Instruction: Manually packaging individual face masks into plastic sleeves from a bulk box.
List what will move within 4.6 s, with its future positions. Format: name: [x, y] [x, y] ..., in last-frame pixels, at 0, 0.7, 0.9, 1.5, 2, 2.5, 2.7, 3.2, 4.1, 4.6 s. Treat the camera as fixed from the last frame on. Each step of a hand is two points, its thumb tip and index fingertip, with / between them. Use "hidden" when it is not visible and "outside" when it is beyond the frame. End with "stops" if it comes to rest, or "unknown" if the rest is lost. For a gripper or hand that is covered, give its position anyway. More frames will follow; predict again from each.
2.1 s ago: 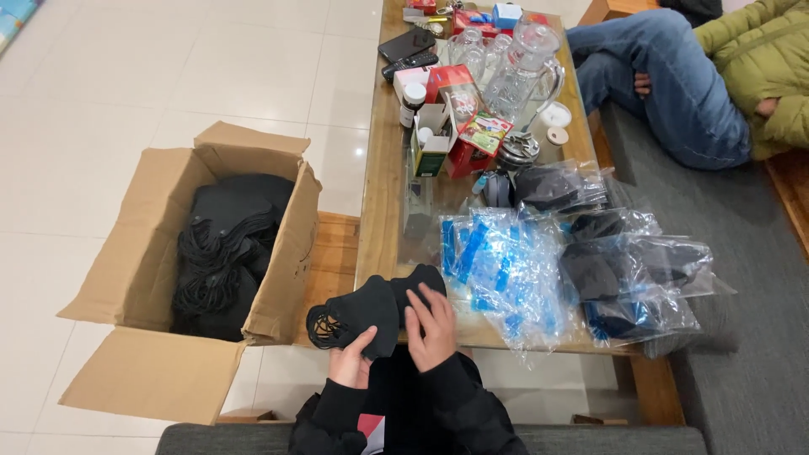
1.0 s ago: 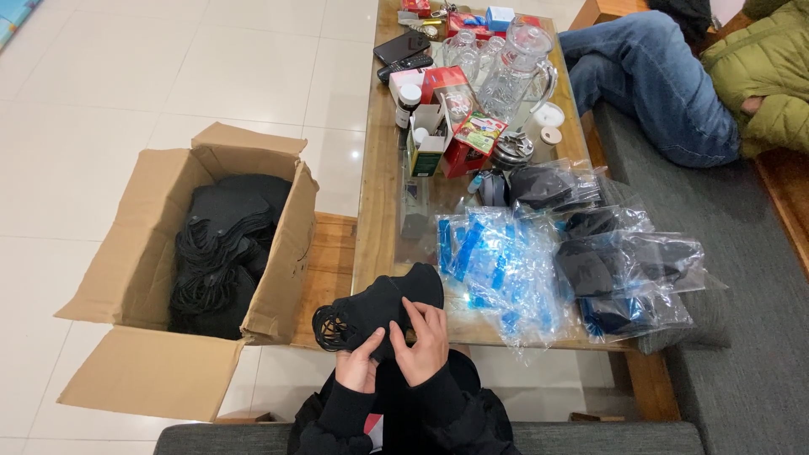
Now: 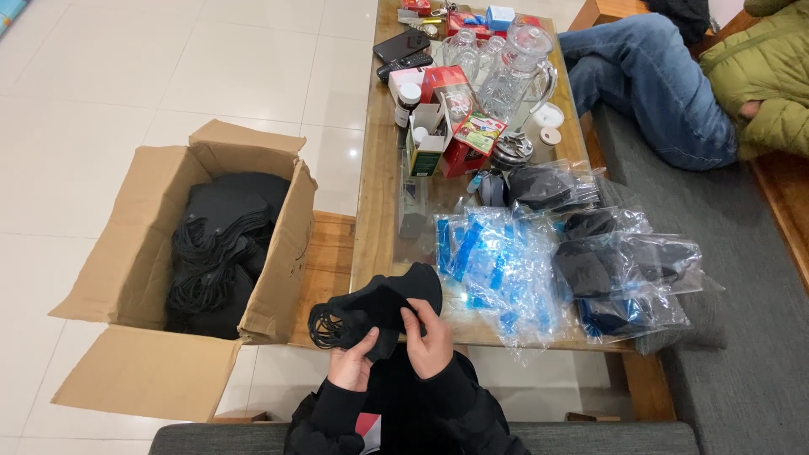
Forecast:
stack of black face masks: [351, 327] [328, 320] [334, 319] [352, 320] [359, 319] [357, 323] [357, 327] [358, 326] [330, 321] [344, 320]
black face mask: [382, 307] [404, 298] [405, 297] [414, 291] [414, 291] [414, 291] [414, 291] [414, 291] hidden hidden
black face mask: hidden hidden hidden hidden hidden hidden [369, 322] [376, 315] [406, 296] [407, 297]
left hand: [376, 331]/[370, 314] [341, 332]/[327, 312] [346, 333]/[332, 312] [365, 332]/[355, 314] [373, 332]/[372, 323] [376, 335]/[369, 321] [377, 335]/[371, 319] [377, 335]/[371, 316] [347, 335]/[334, 318] [358, 335]/[346, 317]
right hand: [406, 310]/[401, 303] [427, 293]/[431, 291] [425, 294]/[434, 280] [419, 297]/[419, 281] [391, 317]/[394, 299] [386, 320]/[391, 311] [384, 321]/[396, 311] [402, 316]/[399, 314] [425, 293]/[438, 276] [422, 299]/[435, 281]

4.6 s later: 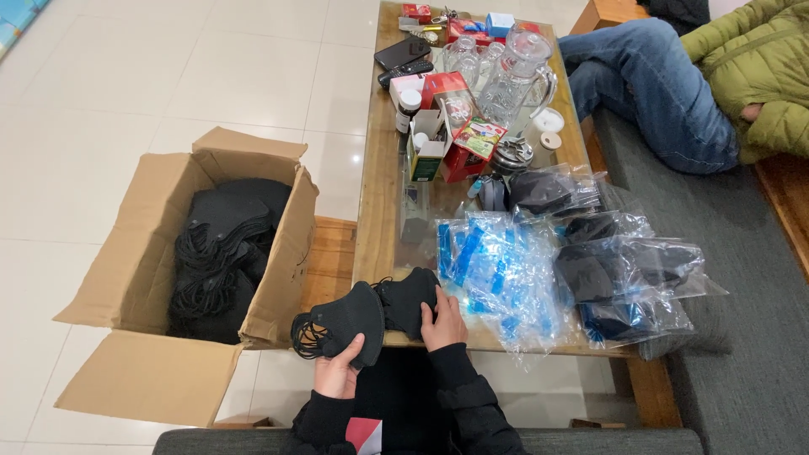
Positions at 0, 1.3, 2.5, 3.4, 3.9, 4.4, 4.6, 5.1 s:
black face mask: hidden hidden [368, 329] [407, 297] stops
left hand: [360, 339]/[348, 321] [377, 341]/[372, 330] [383, 340]/[375, 327] [352, 335]/[342, 323] [361, 339]/[348, 322] [363, 337]/[347, 326] [362, 340]/[347, 329] [366, 341]/[354, 325]
right hand: [424, 303]/[437, 285] [390, 326]/[394, 303] [389, 328]/[400, 332] [422, 297]/[422, 298] [426, 300]/[434, 293] [435, 295]/[439, 291] [436, 299]/[439, 296] [426, 304]/[426, 290]

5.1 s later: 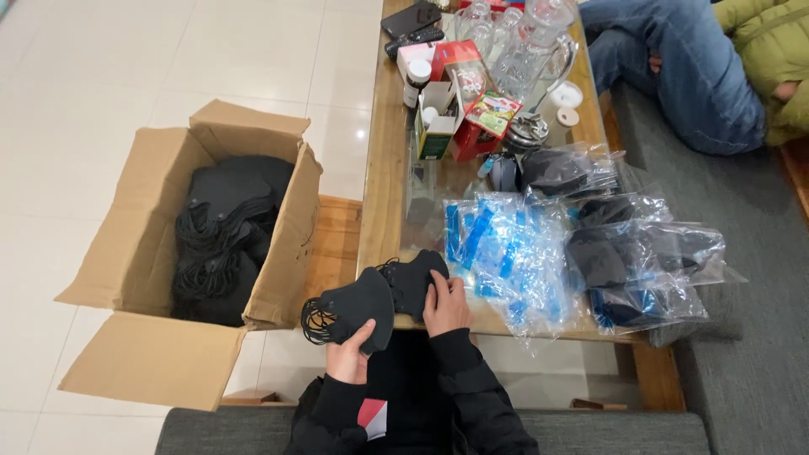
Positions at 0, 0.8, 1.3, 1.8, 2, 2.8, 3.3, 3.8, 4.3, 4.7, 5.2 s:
black face mask: hidden hidden [372, 308] [379, 305] [391, 296] [415, 283] [415, 282] [417, 281] stops
left hand: [371, 323]/[359, 307] [384, 319]/[378, 304] [384, 321]/[379, 309] [389, 322]/[383, 307] [388, 322]/[385, 308] [358, 322]/[343, 305] [372, 325]/[357, 308] [379, 326]/[368, 309] [381, 330]/[373, 314] [381, 324]/[373, 311] [390, 323]/[384, 310]
right hand: [432, 286]/[432, 271] [402, 307]/[406, 284] [395, 312]/[405, 307] [404, 311]/[406, 312] [415, 305]/[418, 302] [430, 283]/[442, 270] [428, 285]/[442, 264] [428, 285]/[427, 271] [428, 285]/[427, 271] [423, 296]/[422, 279] [402, 315]/[407, 290]

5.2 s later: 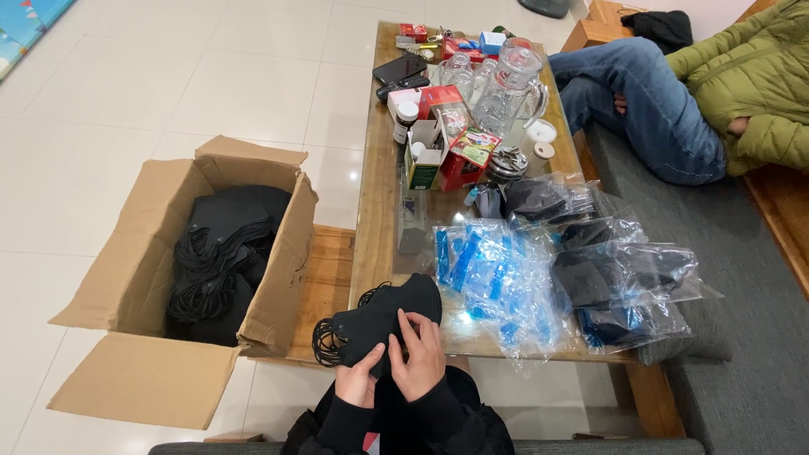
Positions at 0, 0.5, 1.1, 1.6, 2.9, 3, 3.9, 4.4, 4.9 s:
stack of black face masks: [362, 332] [361, 338] [355, 341] [339, 335] [359, 337] [360, 336] [363, 339] [363, 339] [358, 345]
black face mask: hidden [371, 333] [379, 324] [406, 306] [412, 305] stops
left hand: [382, 346]/[377, 334] [386, 349]/[383, 340] [376, 348]/[373, 337] [356, 348]/[346, 335] [374, 348]/[368, 337] [375, 346]/[368, 335] [385, 349]/[384, 340] [386, 350]/[383, 336] [377, 350]/[378, 340]
right hand: [394, 335]/[399, 310] [393, 336]/[400, 332] [410, 326]/[408, 316] [423, 306]/[433, 293] [423, 309]/[426, 292] [422, 311]/[423, 294] [400, 332]/[402, 330] [393, 334]/[398, 329] [397, 332]/[392, 327]

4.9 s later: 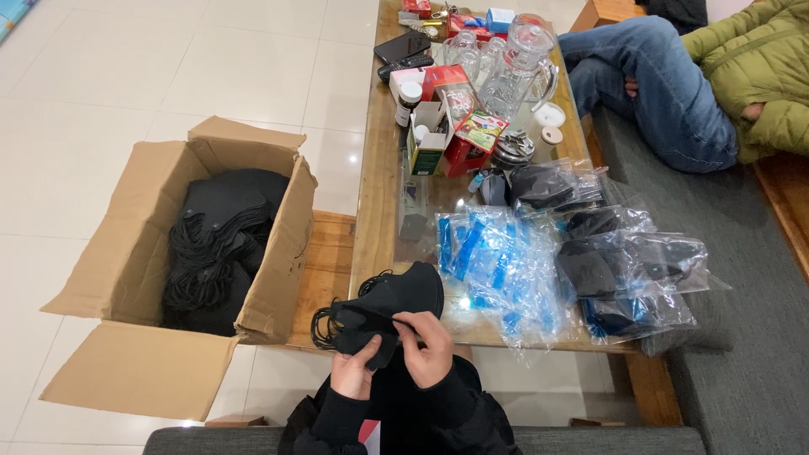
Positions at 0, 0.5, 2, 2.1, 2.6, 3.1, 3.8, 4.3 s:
stack of black face masks: [358, 334] [331, 324] [354, 327] [355, 328] [359, 329] [336, 337] [351, 329] [359, 328]
black face mask: [372, 317] [409, 297] [414, 288] [414, 288] [414, 288] [414, 288] hidden hidden
black face mask: hidden hidden hidden [365, 324] [378, 316] [373, 309] [411, 297] [411, 296]
left hand: [378, 339]/[378, 329] [349, 336]/[335, 321] [374, 338]/[369, 328] [375, 340]/[372, 331] [382, 340]/[380, 324] [358, 338]/[349, 328] [365, 342]/[358, 326] [375, 342]/[372, 330]
right hand: [398, 322]/[393, 317] [421, 298]/[437, 288] [383, 326]/[388, 306] [381, 328]/[390, 319] [401, 323]/[403, 324] [406, 317]/[410, 314] [425, 302]/[440, 283] [423, 303]/[427, 286]

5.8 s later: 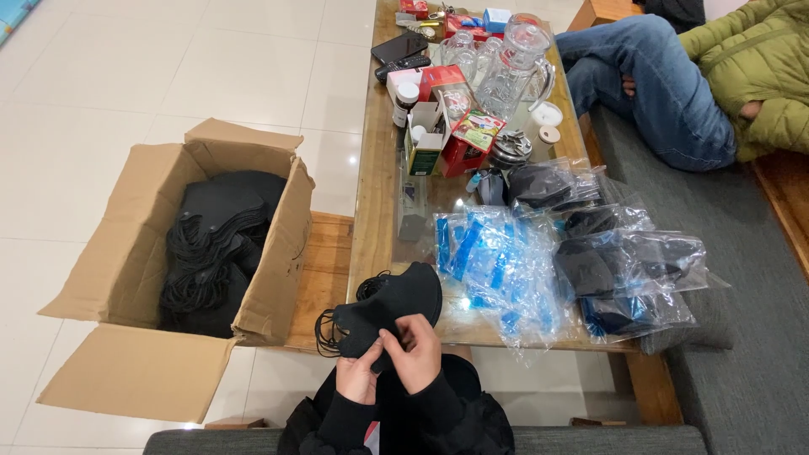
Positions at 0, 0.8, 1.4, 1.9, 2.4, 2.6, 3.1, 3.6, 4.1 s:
stack of black face masks: [360, 331] [344, 336] [330, 325] [344, 326] [351, 326] [356, 326] [361, 326] [360, 332] [360, 333]
black face mask: [369, 325] [375, 310] [408, 297] [410, 296] [410, 296] [416, 287] stops
left hand: [382, 342]/[380, 332] [362, 338]/[361, 329] [346, 336]/[341, 326] [360, 339]/[354, 325] [366, 339]/[363, 327] [370, 339]/[368, 329] [381, 338]/[378, 334] [383, 344]/[379, 331] [384, 343]/[385, 330]
right hand: [383, 331]/[393, 333] [408, 323]/[402, 318] [422, 301]/[434, 287] [420, 302]/[422, 295] [421, 304]/[423, 295] [404, 314]/[404, 304] [386, 326]/[395, 305] [386, 328]/[397, 315] [397, 324]/[400, 325]

